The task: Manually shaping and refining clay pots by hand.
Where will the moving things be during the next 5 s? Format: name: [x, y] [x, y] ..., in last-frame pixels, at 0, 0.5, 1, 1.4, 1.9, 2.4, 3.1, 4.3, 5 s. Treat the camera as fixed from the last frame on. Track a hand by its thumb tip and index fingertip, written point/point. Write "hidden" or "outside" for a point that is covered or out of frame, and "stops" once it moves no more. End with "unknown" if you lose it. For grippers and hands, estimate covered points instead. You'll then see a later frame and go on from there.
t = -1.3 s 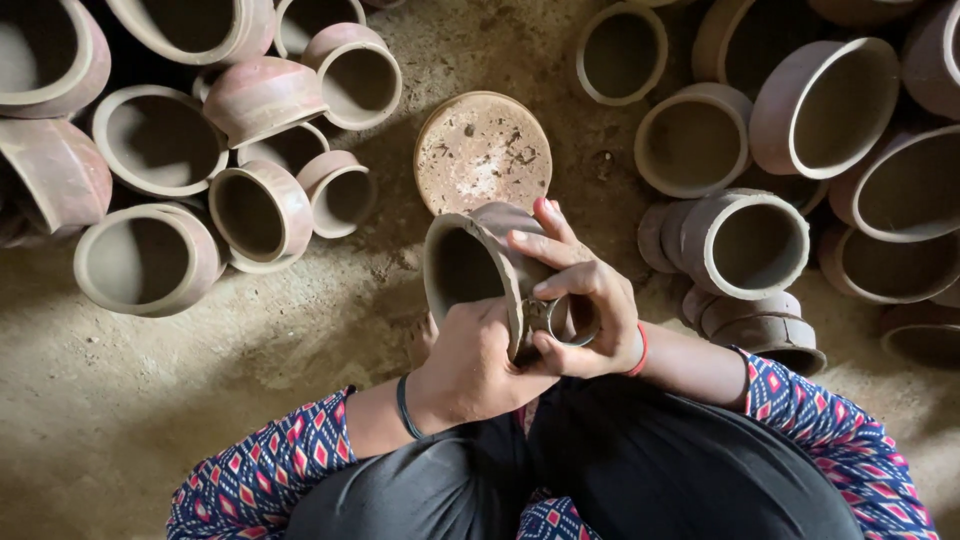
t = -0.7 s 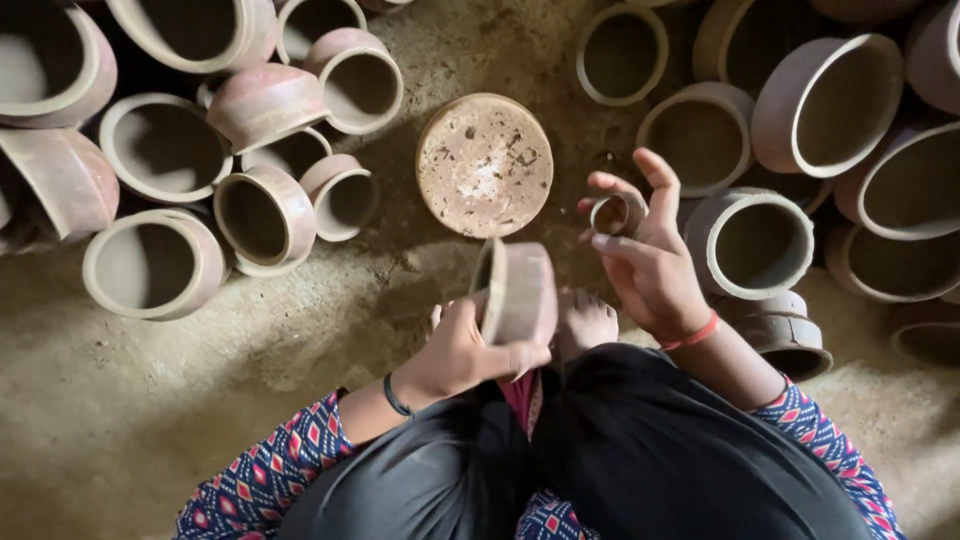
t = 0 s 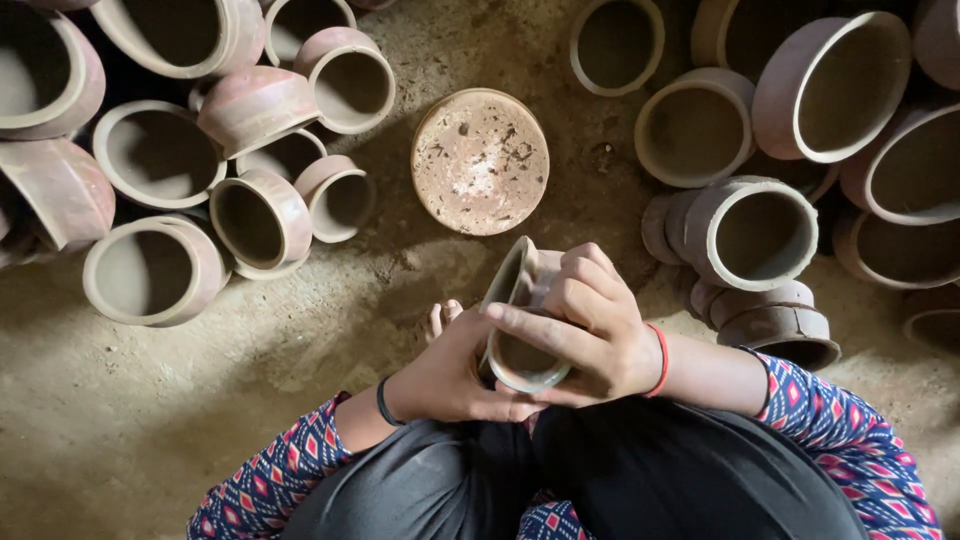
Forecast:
small pinkish clay pot: [525, 293] [505, 309] [504, 304] [483, 311] [542, 280] [526, 305] [521, 313] [502, 277] [496, 290]
metal ring scraping tool: [530, 355] [604, 343] [545, 352] [624, 337] [609, 302] [541, 322] [536, 329] [531, 300] [574, 296]
left hand: [531, 406]/[540, 336] [506, 386]/[520, 337] [504, 390]/[518, 336] [443, 363]/[466, 258] [505, 336]/[536, 324] [478, 308]/[533, 323] [477, 313]/[510, 356] [524, 349]/[522, 301] [498, 353]/[504, 296]
right hand: [506, 393]/[495, 310] [603, 379]/[580, 293] [531, 378]/[531, 295] [594, 350]/[625, 276] [575, 296]/[582, 260] [525, 360]/[532, 261] [511, 363]/[520, 273] [519, 341]/[503, 249] [573, 338]/[557, 245]

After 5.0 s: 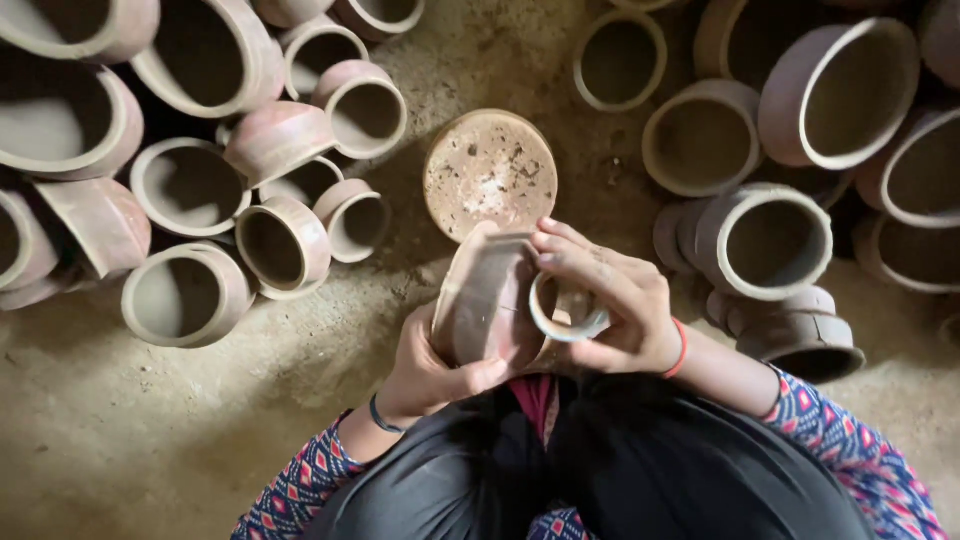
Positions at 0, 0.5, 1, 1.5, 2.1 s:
small pinkish clay pot: [495, 301] [487, 298] [460, 287] [528, 303] [457, 268]
metal ring scraping tool: [569, 305] [531, 330] [553, 346] [556, 217] [481, 326]
left hand: [500, 362]/[505, 307] [492, 370]/[504, 314] [385, 304]/[446, 235] [560, 388]/[558, 369] [416, 242]/[445, 231]
right hand: [568, 346]/[551, 256] [526, 365]/[512, 274] [543, 376]/[534, 300] [555, 228]/[536, 191] [481, 327]/[471, 285]

